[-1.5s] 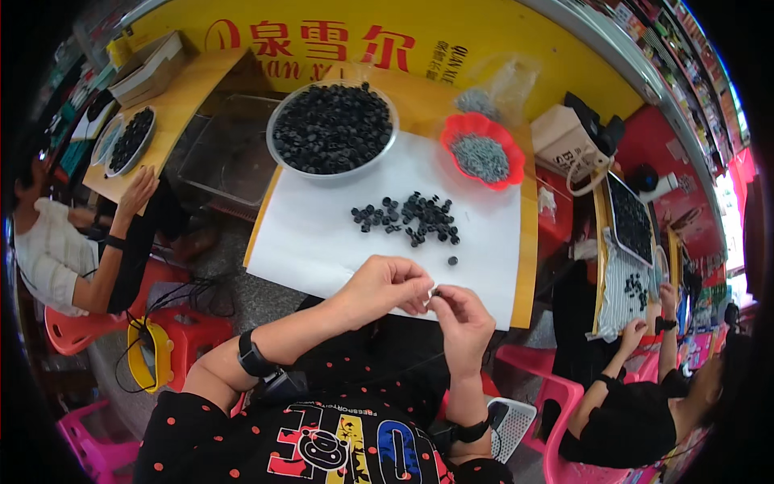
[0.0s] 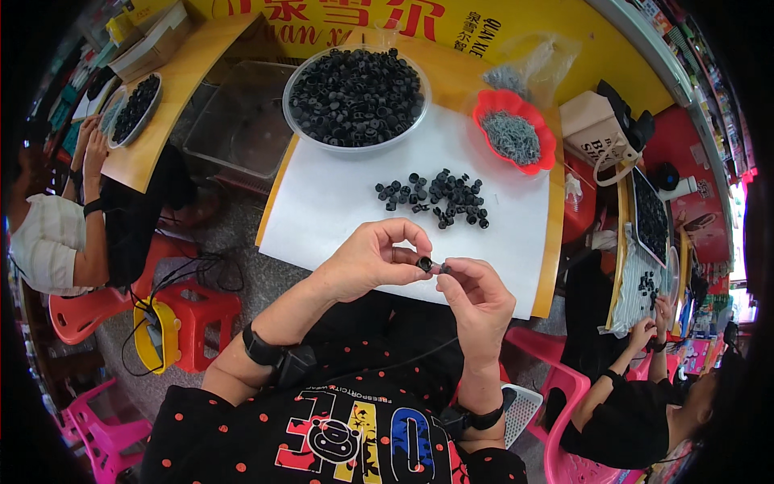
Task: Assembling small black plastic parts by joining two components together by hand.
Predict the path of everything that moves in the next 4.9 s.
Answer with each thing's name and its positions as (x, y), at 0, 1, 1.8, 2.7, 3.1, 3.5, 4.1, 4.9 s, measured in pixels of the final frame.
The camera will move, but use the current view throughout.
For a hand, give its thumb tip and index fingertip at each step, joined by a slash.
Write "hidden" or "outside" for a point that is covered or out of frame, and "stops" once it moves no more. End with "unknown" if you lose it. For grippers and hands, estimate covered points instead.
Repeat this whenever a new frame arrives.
black plastic cap: (424, 263) (419, 281) (426, 280) (424, 294) (422, 310) (422, 311) (421, 303) (424, 279)
small black plastic insert: (444, 269) (433, 285) (434, 289) (425, 302) hidden hidden hidden hidden
left hand: (420, 271)/(426, 248) (409, 291)/(414, 270) (411, 274)/(425, 263) (410, 294)/(427, 272) (413, 308)/(438, 273) (413, 308)/(437, 274) (415, 297)/(433, 266) (415, 273)/(430, 251)
right hand: (439, 279)/(445, 260) (432, 294)/(440, 278) (430, 296)/(445, 281) (419, 311)/(437, 284) (412, 330)/(421, 292) (411, 329)/(420, 297) (413, 310)/(422, 288) (426, 294)/(439, 269)

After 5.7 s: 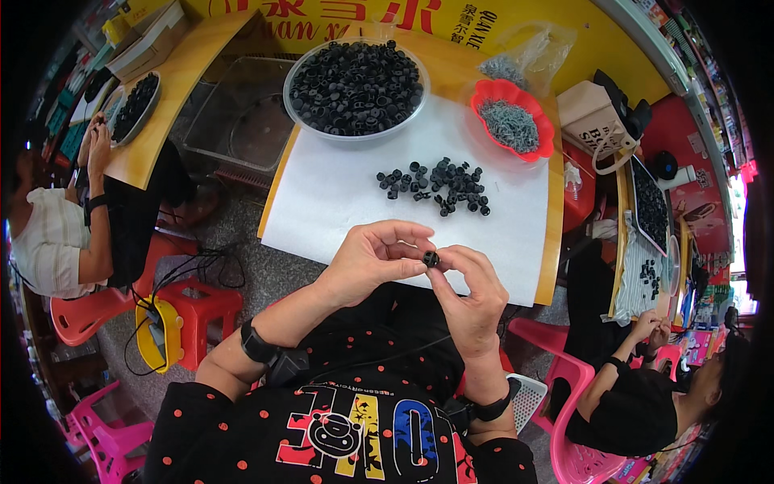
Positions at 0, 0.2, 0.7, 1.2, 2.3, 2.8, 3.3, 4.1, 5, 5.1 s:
black plastic cap: (431, 259) (430, 260) (435, 266) (430, 285) (432, 282) (435, 286) (434, 287) (375, 231) hidden hidden
left hand: (418, 262)/(426, 231) (423, 266)/(433, 246) (422, 269)/(430, 253) (421, 293)/(431, 252) (422, 269)/(428, 261) (426, 266)/(439, 281) (423, 271)/(434, 283) (360, 222)/(376, 225) (216, 128)/(230, 123) (221, 146)/(239, 133)
right hand: (433, 268)/(443, 251) (436, 267)/(443, 251) (435, 276)/(446, 261) (434, 297)/(426, 268) (424, 293)/(437, 272) (421, 294)/(434, 270) (421, 289)/(431, 277) (451, 261)/(460, 243) (481, 217)/(490, 204) (479, 217)/(487, 205)

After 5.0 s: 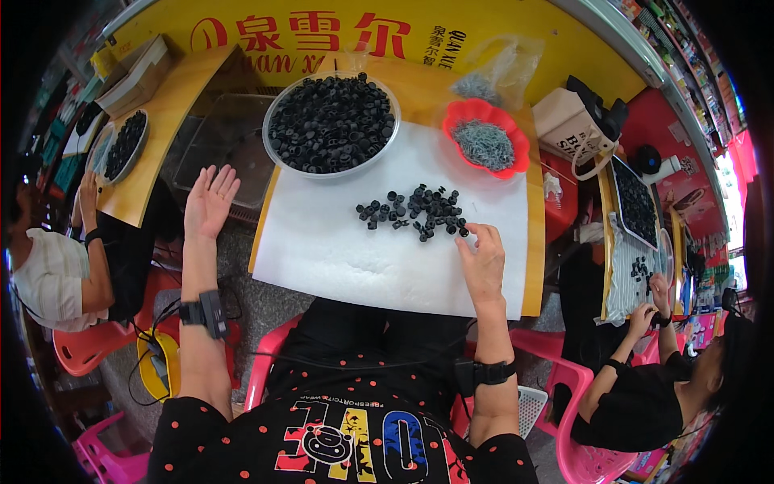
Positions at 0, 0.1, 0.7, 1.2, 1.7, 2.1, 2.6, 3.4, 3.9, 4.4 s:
black plastic cap: (463, 232) (462, 233) (451, 250) stops
small black plastic insert: hidden hidden (455, 221) (469, 231) (476, 260) (480, 256) (496, 273) (454, 295) (452, 295) (459, 291)
tiny metal spring: hidden hidden hidden hidden hidden hidden (494, 261) (447, 296) (450, 294) (453, 293)
left hand: (203, 169)/(216, 163) (208, 187)/(224, 174) (380, 246)/(391, 245) (431, 201)/(431, 199) (479, 160)/(486, 155) (460, 204)/(463, 203) (482, 258)/(489, 255) (436, 293)/(445, 271) (442, 294)/(451, 272) (445, 292)/(445, 284)
right hand: (461, 238)/(468, 224) (458, 238)/(465, 225) (452, 225)/(458, 215) (466, 233)/(471, 230) (471, 263)/(479, 254) (477, 260)/(485, 250) (488, 279)/(494, 262) (451, 305)/(455, 286) (448, 305)/(452, 286) (454, 298)/(460, 281)

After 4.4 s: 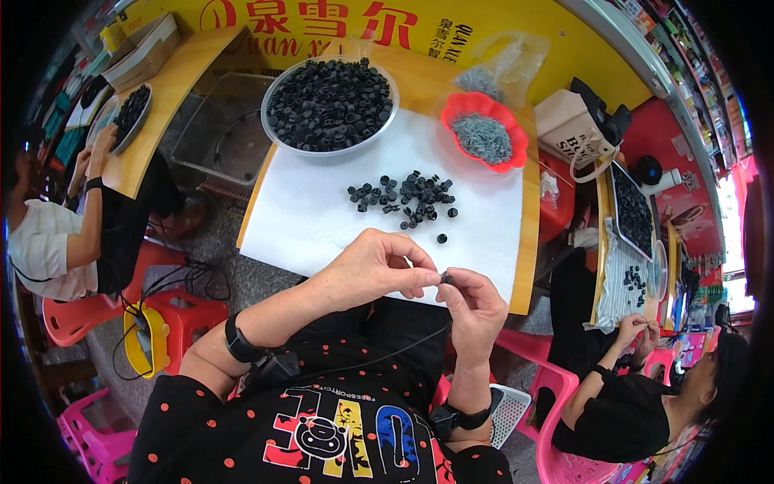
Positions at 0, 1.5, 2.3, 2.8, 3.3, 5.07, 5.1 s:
black plastic cap: (441, 238) (439, 240) (389, 263) (387, 263) (392, 268) (399, 278) (399, 277)
small black plastic insert: (445, 278) (488, 280) (424, 282) (403, 274) (400, 276) (400, 288) (400, 288)
tiny metal spring: (439, 280) (482, 276) (415, 276) (397, 270) hidden hidden hidden
left hand: (430, 277)/(431, 269) (438, 246)/(447, 234) (381, 273)/(396, 251) (373, 262)/(384, 249) (378, 266)/(389, 253) (386, 273)/(397, 257) (386, 273)/(397, 255)
right hand: (440, 285)/(447, 268) (481, 285)/(491, 271) (415, 289)/(427, 267) (399, 283)/(415, 263) (394, 284)/(408, 265) (392, 297)/(406, 260) (392, 299)/(406, 260)

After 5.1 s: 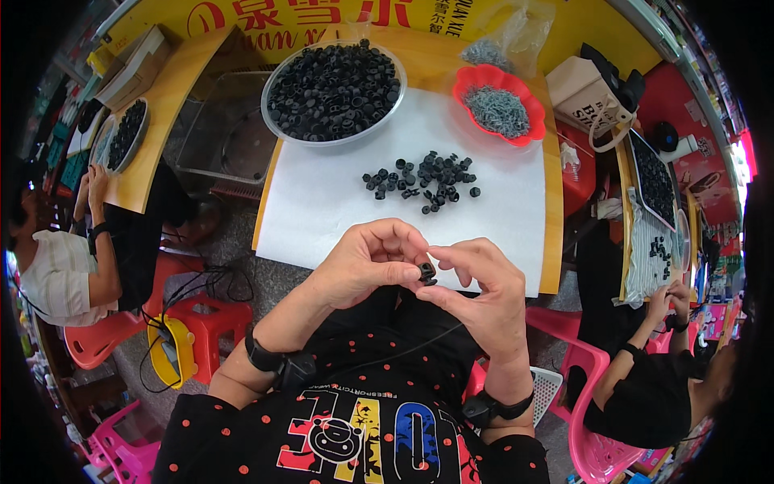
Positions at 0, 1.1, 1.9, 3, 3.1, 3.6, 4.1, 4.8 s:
black plastic cap: (427, 270) (426, 285) (416, 306) (428, 263) (430, 261) (433, 257) stops
small black plastic insert: (428, 281) hidden hidden (434, 267) (436, 265) (446, 258) stops
left hand: (412, 266)/(423, 245) (418, 284)/(427, 246) (407, 305)/(434, 266) (417, 259)/(428, 243) (418, 255)/(429, 241) (421, 251)/(434, 244) (425, 253)/(437, 243) (437, 251)/(442, 250)
right hand: (421, 293)/(432, 250) (416, 297)/(427, 272) (410, 316)/(420, 298) (424, 274)/(428, 246) (427, 273)/(431, 244) (439, 269)/(436, 242) (449, 263)/(447, 240) (450, 265)/(449, 247)

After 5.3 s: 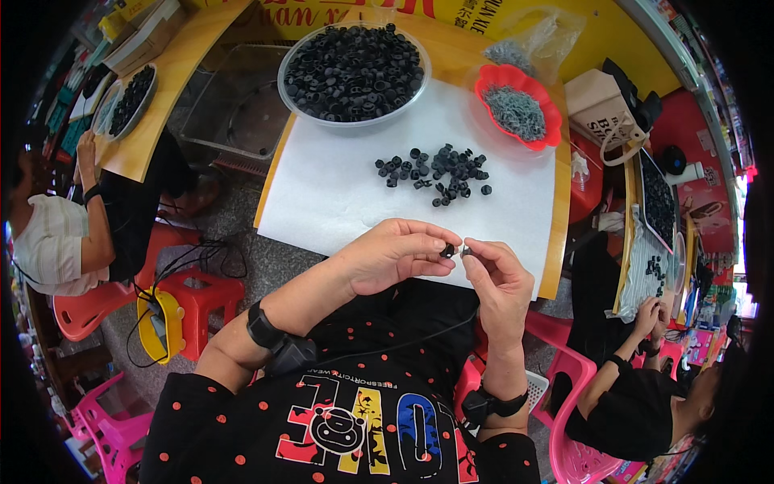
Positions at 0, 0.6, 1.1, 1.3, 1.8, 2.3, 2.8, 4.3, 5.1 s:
black plastic cap: (447, 250) (447, 250) (449, 256) (451, 258) (451, 259) (453, 267) (453, 267) (450, 261) (446, 282)
small black plastic insert: (467, 252) (458, 254) (454, 262) (455, 265) (452, 265) (453, 275) (452, 274) (453, 269) (446, 288)
left hand: (441, 240)/(455, 239) (435, 239)/(448, 236) (437, 245)/(453, 241) (439, 248)/(454, 244) (442, 247)/(457, 244) (441, 257)/(456, 240) (441, 257)/(453, 245) unknown
right hand: (465, 260)/(466, 241) (456, 263)/(465, 244) (452, 269)/(462, 252) (453, 272)/(464, 259) (449, 271)/(460, 262) (443, 287)/(456, 250) (441, 285)/(453, 256) (447, 276)/(461, 260) (437, 298)/(447, 268)

